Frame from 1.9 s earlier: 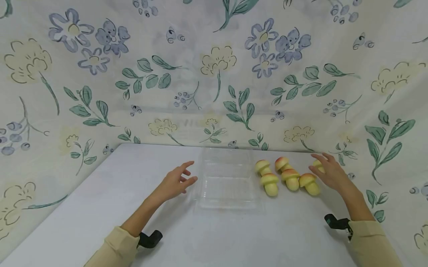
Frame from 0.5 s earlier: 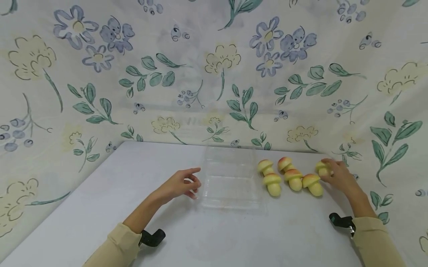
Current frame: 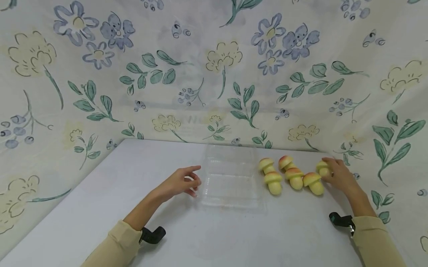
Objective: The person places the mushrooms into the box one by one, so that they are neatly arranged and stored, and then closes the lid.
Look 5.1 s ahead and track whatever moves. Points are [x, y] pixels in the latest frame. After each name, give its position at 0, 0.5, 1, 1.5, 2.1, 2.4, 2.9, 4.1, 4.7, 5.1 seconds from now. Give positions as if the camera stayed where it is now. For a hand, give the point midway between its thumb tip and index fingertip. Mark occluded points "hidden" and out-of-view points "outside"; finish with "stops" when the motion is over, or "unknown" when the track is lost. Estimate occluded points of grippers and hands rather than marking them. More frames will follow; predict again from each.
yellow toy mushroom with reddish cap: [324, 169] [324, 169] [324, 167] [322, 159] [315, 157] [307, 157] [295, 158] [258, 155] [241, 157] [230, 159]
right hand: [310, 167] [310, 168] [310, 166] [308, 159] [301, 156] [293, 156] [281, 157] [243, 154] [228, 157] [216, 160]

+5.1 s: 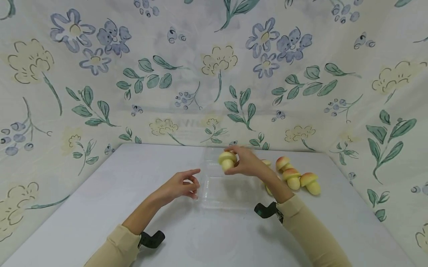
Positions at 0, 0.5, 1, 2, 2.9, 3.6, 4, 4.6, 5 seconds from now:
yellow toy mushroom with reddish cap: [227, 161] [215, 169] [211, 173] [212, 178] stops
right hand: [214, 162] [202, 169] [199, 173] [202, 173] [213, 171] [241, 165] [259, 165] [277, 168] [285, 168]

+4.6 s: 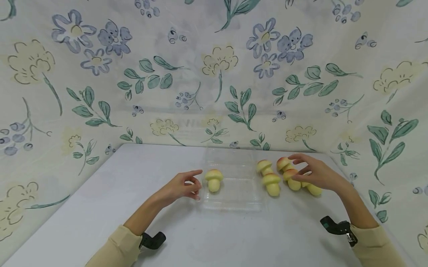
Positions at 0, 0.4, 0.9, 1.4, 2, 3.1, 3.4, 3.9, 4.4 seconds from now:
yellow toy mushroom with reddish cap: [312, 187] [312, 187] [312, 187] [311, 184] [314, 184] [316, 181] [317, 176] [315, 171] [308, 167]
right hand: [278, 168] [286, 168] [292, 170] [298, 180] [299, 182] [300, 180] [301, 176] [297, 169] [289, 166]

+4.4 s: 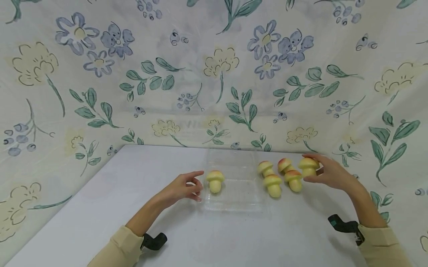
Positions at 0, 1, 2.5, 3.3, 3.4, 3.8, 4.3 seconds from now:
yellow toy mushroom with reddish cap: [309, 168] [290, 175] [250, 171] [237, 171] [236, 172] [235, 173] [233, 175]
right hand: [290, 167] [275, 173] [233, 171] [221, 171] [221, 171] [219, 174] [218, 175]

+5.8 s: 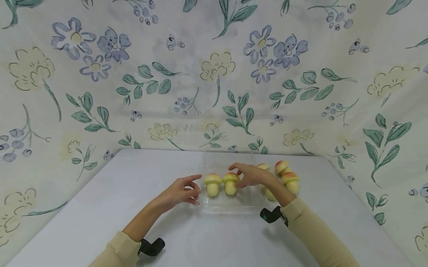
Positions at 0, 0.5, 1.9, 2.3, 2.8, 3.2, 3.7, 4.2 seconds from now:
right hand: [221, 177] [227, 174] [258, 170] [267, 169] [273, 170] [277, 172] [276, 178] [276, 180]

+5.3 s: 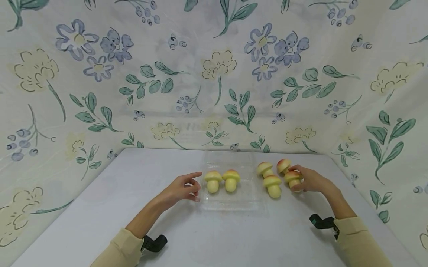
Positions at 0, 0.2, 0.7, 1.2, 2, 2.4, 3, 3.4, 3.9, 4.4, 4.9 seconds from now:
yellow toy mushroom with reddish cap: [294, 180] [294, 179] [294, 174] [291, 171] [279, 172] [272, 171] [259, 169] [254, 170] [248, 172] [244, 174] [243, 179]
right hand: [279, 179] [279, 179] [279, 174] [275, 170] [264, 172] [257, 170] [244, 169] [240, 169] [231, 171] stops

